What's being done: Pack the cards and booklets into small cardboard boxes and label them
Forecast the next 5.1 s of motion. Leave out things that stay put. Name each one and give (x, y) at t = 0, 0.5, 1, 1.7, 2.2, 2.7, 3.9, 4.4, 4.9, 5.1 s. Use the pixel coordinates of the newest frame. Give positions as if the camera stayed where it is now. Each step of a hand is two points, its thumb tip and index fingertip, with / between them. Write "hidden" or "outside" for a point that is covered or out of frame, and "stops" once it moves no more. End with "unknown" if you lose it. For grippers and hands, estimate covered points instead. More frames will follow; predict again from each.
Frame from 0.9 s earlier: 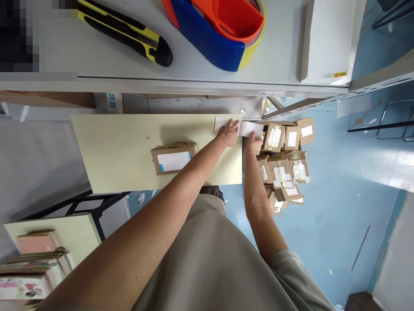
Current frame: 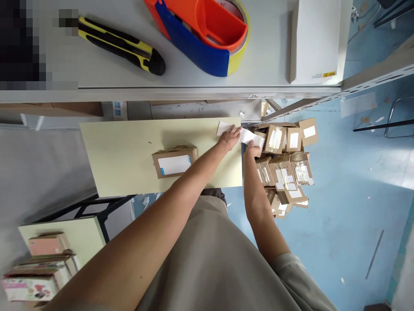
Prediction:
white adhesive label: (253, 138) (256, 140) (259, 142) (216, 146) (173, 173) (87, 197) (3, 221) (14, 226) (51, 217) (70, 206)
white adhesive label: (228, 130) (225, 138) stops
left hand: (235, 149)/(243, 136) (230, 144)/(237, 135) (229, 141)/(237, 135) (212, 151)/(223, 157) (162, 191)/(171, 190) (72, 231)/(89, 221) (10, 236)/(16, 233) unknown

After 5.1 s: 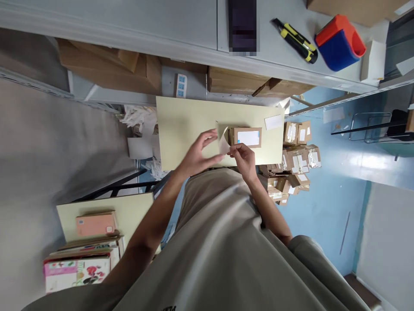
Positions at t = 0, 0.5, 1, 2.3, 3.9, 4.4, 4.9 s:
white adhesive label: (224, 143) (242, 147) (252, 143) (242, 137) stops
left hand: (223, 156)/(215, 136) (253, 145)/(240, 144) (252, 135)/(242, 142) (236, 134)/(233, 137) (233, 140)/(233, 135) (230, 143)/(225, 133) (233, 142)/(231, 134)
right hand: (230, 146)/(230, 151) (256, 145)/(251, 148) (264, 143)/(260, 146) (255, 136)/(254, 139) unknown

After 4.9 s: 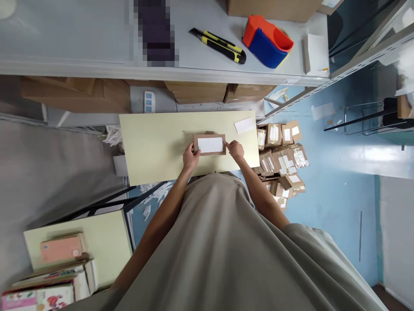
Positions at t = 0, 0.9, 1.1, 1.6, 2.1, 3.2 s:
small cardboard box: (210, 144) (222, 159) (233, 160) (300, 160) (354, 144) hidden
white adhesive label: (210, 144) (221, 155) (232, 156) (300, 156) (353, 147) hidden
left hand: (201, 151)/(198, 143) (214, 161)/(208, 156) (226, 161)/(220, 158) (305, 164)/(300, 160) (339, 171)/(333, 167) (185, 256)/(176, 245)
right hand: (224, 142)/(228, 147) (236, 164)/(235, 161) (246, 164)/(244, 160) (314, 161)/(308, 163) (341, 167)/(333, 167) (189, 231)/(192, 222)

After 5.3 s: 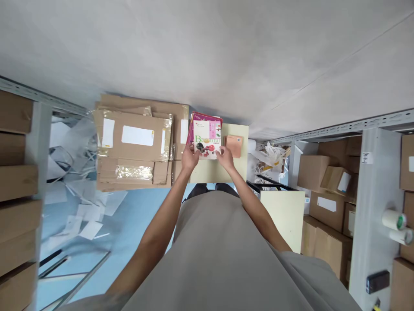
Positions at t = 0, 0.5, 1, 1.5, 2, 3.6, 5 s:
white and pink booklet with fruit pictures: (207, 139) (181, 155) (157, 142) (157, 142) (155, 143) (346, 295) outside
left hand: (201, 150)/(198, 144) (175, 159)/(179, 157) (149, 149)/(151, 145) stops
right hand: (216, 151)/(217, 148) (197, 156)/(202, 157) (176, 144)/(174, 144) (178, 146)/(176, 144) (172, 144)/(171, 140) (314, 274)/(306, 256) (329, 280)/(318, 260)

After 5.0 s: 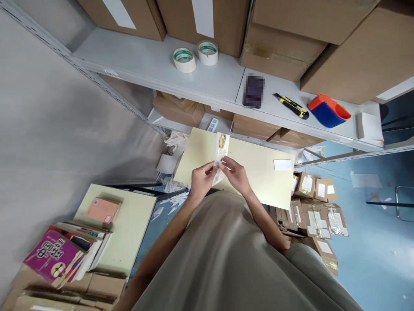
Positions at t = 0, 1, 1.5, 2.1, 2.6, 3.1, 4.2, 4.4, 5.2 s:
white and pink booklet with fruit pictures: (221, 155) (224, 157) (221, 169) (219, 166) (215, 163) (214, 161) (178, 162) (179, 163) (203, 150)
left hand: (220, 166)/(221, 164) (213, 165)/(210, 158) (204, 168)/(200, 170) (204, 169)/(203, 163) (194, 159)/(197, 170) (209, 167)/(208, 163) unknown
right hand: (221, 164)/(221, 156) (236, 160)/(229, 156) (233, 167)/(228, 164) (235, 166)/(232, 164) (233, 161)/(232, 171) (222, 166)/(225, 161) (184, 181)/(180, 180) (186, 183)/(178, 177) (209, 156)/(213, 152)

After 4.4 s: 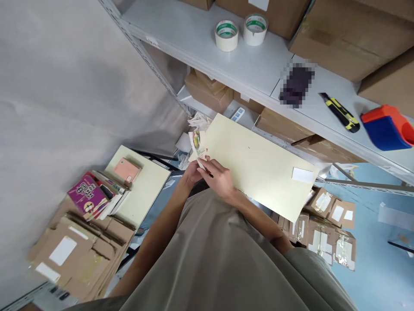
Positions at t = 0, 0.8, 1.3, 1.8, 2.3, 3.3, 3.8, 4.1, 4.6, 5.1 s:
white and pink booklet with fruit pictures: (197, 147) (222, 138) (219, 132) (215, 132) stops
white foam wrapping sheet: hidden (199, 148) (199, 148) (199, 148) (199, 148) (203, 152) (193, 144) (186, 140) (168, 123) (151, 112)
right hand: (199, 168)/(193, 161) (226, 146)/(231, 142) (223, 142)/(230, 138) (194, 135)/(195, 135) (206, 147)/(208, 147) (212, 148)/(213, 147) (198, 151)/(201, 148) (191, 147)/(193, 145) (172, 122)/(180, 123) (158, 104)/(169, 109)

